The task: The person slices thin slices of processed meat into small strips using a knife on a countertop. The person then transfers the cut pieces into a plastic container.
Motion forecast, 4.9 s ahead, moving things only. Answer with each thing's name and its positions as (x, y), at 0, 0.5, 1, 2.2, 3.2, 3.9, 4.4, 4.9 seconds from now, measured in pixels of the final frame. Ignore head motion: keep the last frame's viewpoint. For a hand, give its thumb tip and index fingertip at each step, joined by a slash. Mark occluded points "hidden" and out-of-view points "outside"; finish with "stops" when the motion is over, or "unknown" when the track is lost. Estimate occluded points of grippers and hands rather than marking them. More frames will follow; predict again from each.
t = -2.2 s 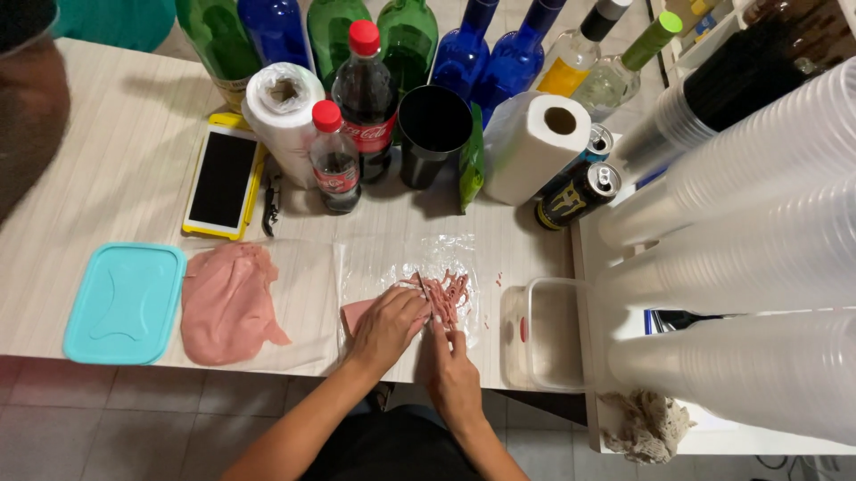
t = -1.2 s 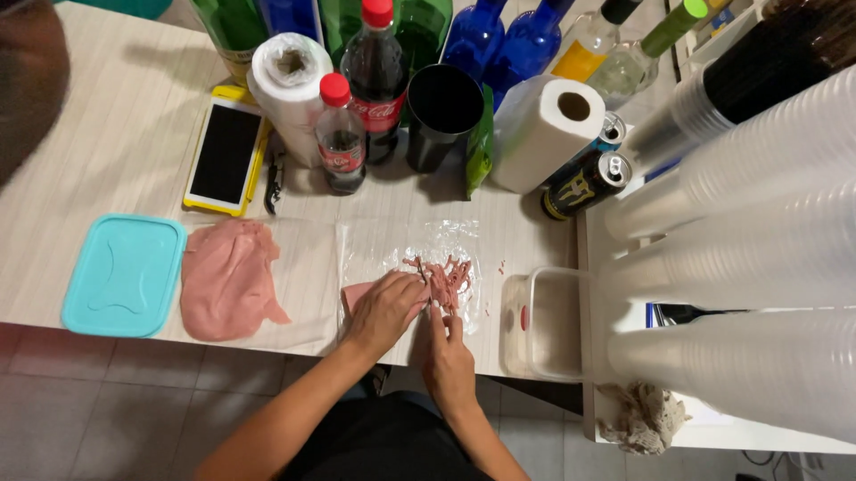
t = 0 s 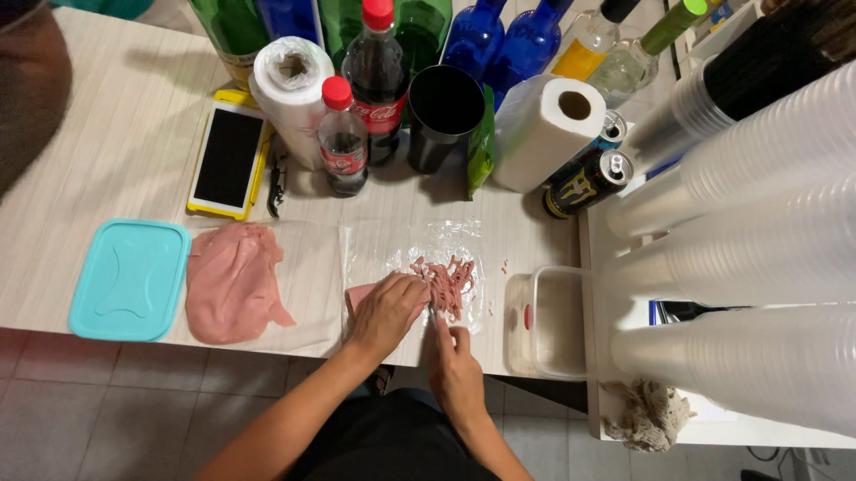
folded stack of ham slices: (377, 299) (377, 299) (377, 299) (377, 299) (377, 299) (393, 293) (387, 298) (387, 298)
left hand: (418, 307)/(423, 290) (417, 312)/(422, 286) (419, 305)/(422, 284) (416, 306)/(415, 294) (416, 305)/(413, 298) (413, 306)/(404, 289) stops
right hand: (448, 360)/(440, 318) (450, 364)/(446, 329) (445, 361)/(436, 315) (447, 368)/(438, 327) (443, 352)/(431, 309) (444, 385)/(438, 326) (439, 355)/(427, 308) (451, 374)/(438, 328)

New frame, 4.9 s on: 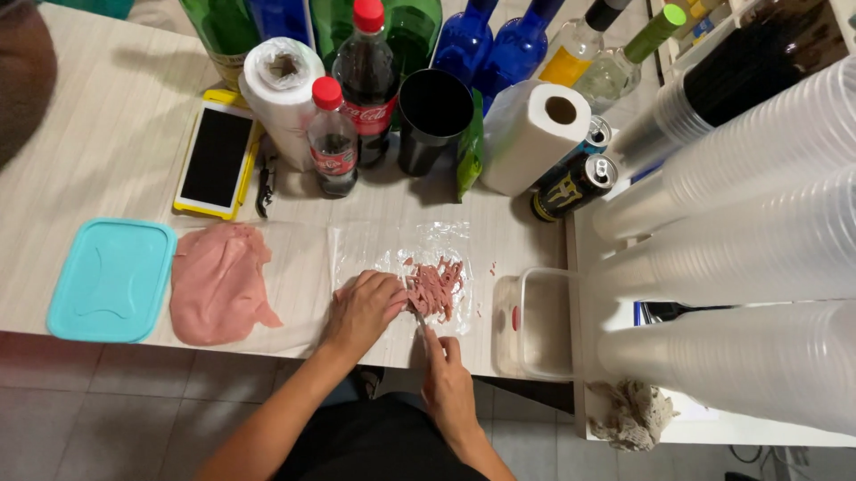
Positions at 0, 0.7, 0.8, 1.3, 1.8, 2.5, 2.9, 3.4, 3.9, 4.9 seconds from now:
small knife with lilac handle: (423, 322) (414, 316) (408, 307) (420, 326) (410, 319) (416, 326) (411, 327) (409, 311) (403, 313) (407, 326)
left hand: (407, 304)/(395, 295) (396, 303)/(391, 296) (400, 301)/(392, 295) (396, 305)/(390, 296) (395, 305)/(391, 296) (397, 314)/(391, 291) (396, 305)/(386, 294) (391, 305)/(387, 292) (388, 310)/(389, 294) (387, 299)/(381, 288)
right hand: (439, 374)/(427, 329) (426, 366)/(415, 321) (422, 357)/(411, 311) (440, 377)/(425, 333) (422, 366)/(413, 324) (433, 376)/(421, 331) (425, 373)/(415, 332) (425, 367)/(413, 319) (418, 364)/(406, 319) (421, 373)/(411, 331)

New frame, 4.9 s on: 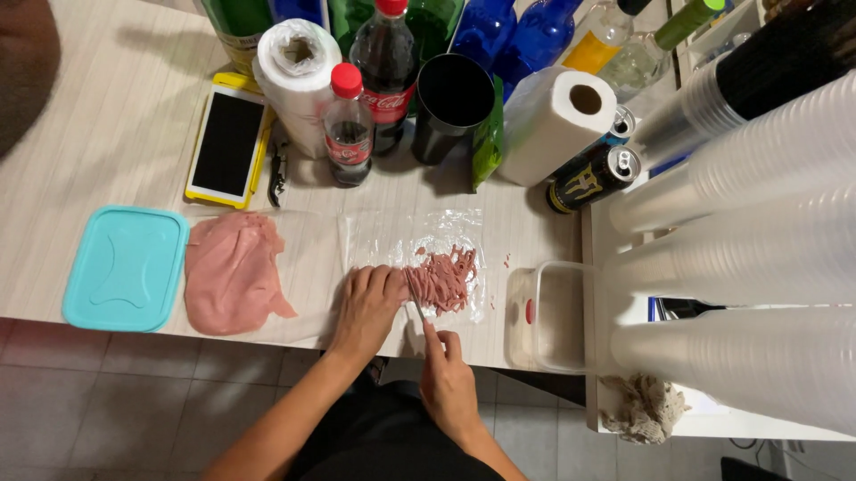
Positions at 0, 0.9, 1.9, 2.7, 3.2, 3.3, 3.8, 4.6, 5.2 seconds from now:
small knife with lilac handle: (423, 318) (425, 319) (412, 309) (410, 305) (419, 322) (422, 321) (401, 290) (404, 306) (419, 320)
left hand: (404, 291)/(398, 280) (397, 303)/(394, 264) (397, 303)/(391, 276) (390, 300)/(391, 279) (395, 303)/(389, 272) (399, 315)/(385, 264) (390, 303)/(388, 281) (388, 298)/(384, 279) (400, 318)/(378, 268)
right hand: (437, 365)/(427, 324) (439, 364)/(431, 324) (430, 358)/(415, 314) (427, 352)/(413, 308) (437, 372)/(424, 326) (440, 365)/(428, 326) (414, 341)/(404, 298) (419, 355)/(407, 311) (435, 363)/(423, 324)

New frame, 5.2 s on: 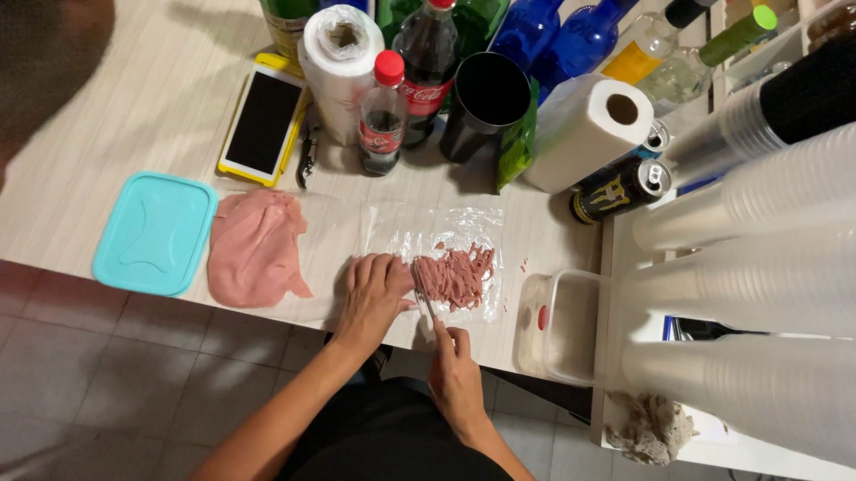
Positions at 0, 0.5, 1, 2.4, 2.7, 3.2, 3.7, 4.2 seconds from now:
small knife with lilac handle: (433, 315) (411, 288) (431, 321) (410, 297) (417, 313) (456, 304) (473, 307) (514, 266)
left hand: (415, 311)/(399, 259) (406, 281)/(397, 275) (406, 301)/(398, 266) (402, 283)/(397, 272) (397, 281)/(396, 274) (398, 295)/(399, 265) (419, 298)/(457, 284) (404, 290)/(413, 263)
right hand: (445, 360)/(437, 320) (423, 335)/(413, 293) (442, 359)/(439, 318) (422, 340)/(414, 301) (432, 361)/(421, 315) (460, 337)/(462, 303) (477, 341)/(467, 313) (498, 290)/(512, 264)

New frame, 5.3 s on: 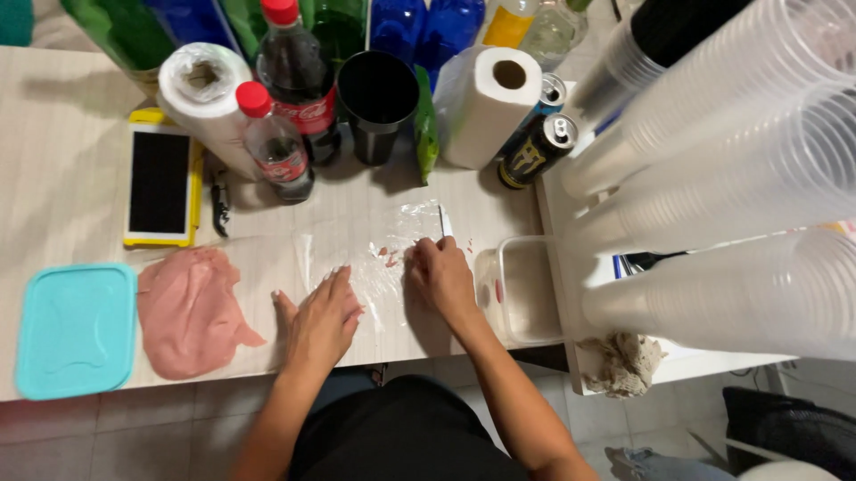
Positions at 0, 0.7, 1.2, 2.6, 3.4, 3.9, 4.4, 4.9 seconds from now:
pile of ham strips: (420, 267) (525, 266) (523, 273) stops
left hand: (358, 317)/(347, 267) (360, 318)/(348, 272) (359, 318)/(350, 273) (358, 318)/(349, 277) (359, 317)/(350, 277) (360, 317)/(350, 277) (353, 323)/(344, 280) (345, 328)/(334, 300)
right hand: (416, 269)/(419, 252) (511, 263)/(520, 249) (438, 315)/(431, 279) (451, 296)/(459, 289) (439, 259)/(436, 247) (422, 248)/(419, 226) (547, 279)/(546, 265) (384, 313)/(376, 301)

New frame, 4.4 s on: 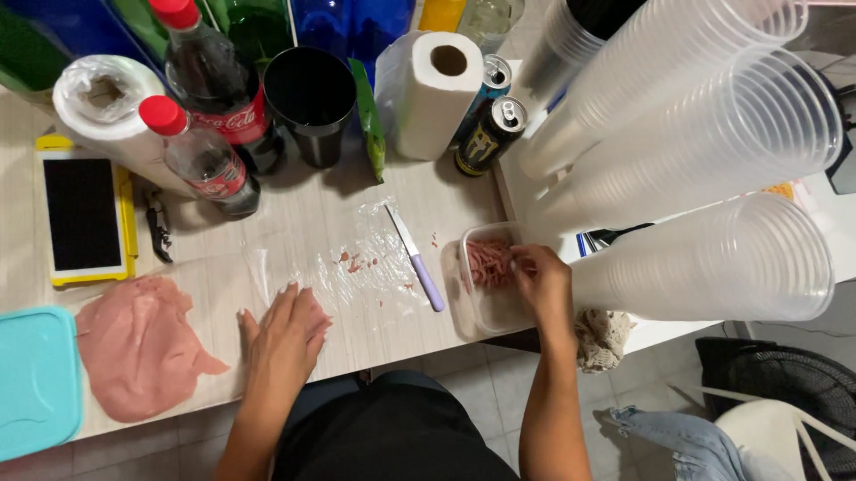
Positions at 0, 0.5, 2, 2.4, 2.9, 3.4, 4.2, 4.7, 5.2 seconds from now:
small knife with lilac handle: (415, 257) (415, 257) (411, 269) (403, 300) (394, 292) (405, 308) (399, 304) stops
folded stack of ham slices: (306, 319) (296, 322) (370, 287) (364, 283) stops
left hand: (324, 334)/(308, 291) (317, 339)/(301, 312) (387, 299)/(372, 266) (380, 288)/(376, 273) (380, 293)/(376, 274) (383, 295)/(373, 269) (377, 293)/(370, 273) (377, 293)/(372, 277) (375, 292)/(370, 281)
right hand: (516, 266)/(513, 251) (353, 320)/(344, 309) (432, 318)/(422, 277) (434, 356)/(411, 308) (413, 335)/(400, 298) (430, 344)/(414, 314) (427, 344)/(407, 308) (432, 361)/(406, 310) (436, 352)/(408, 309)

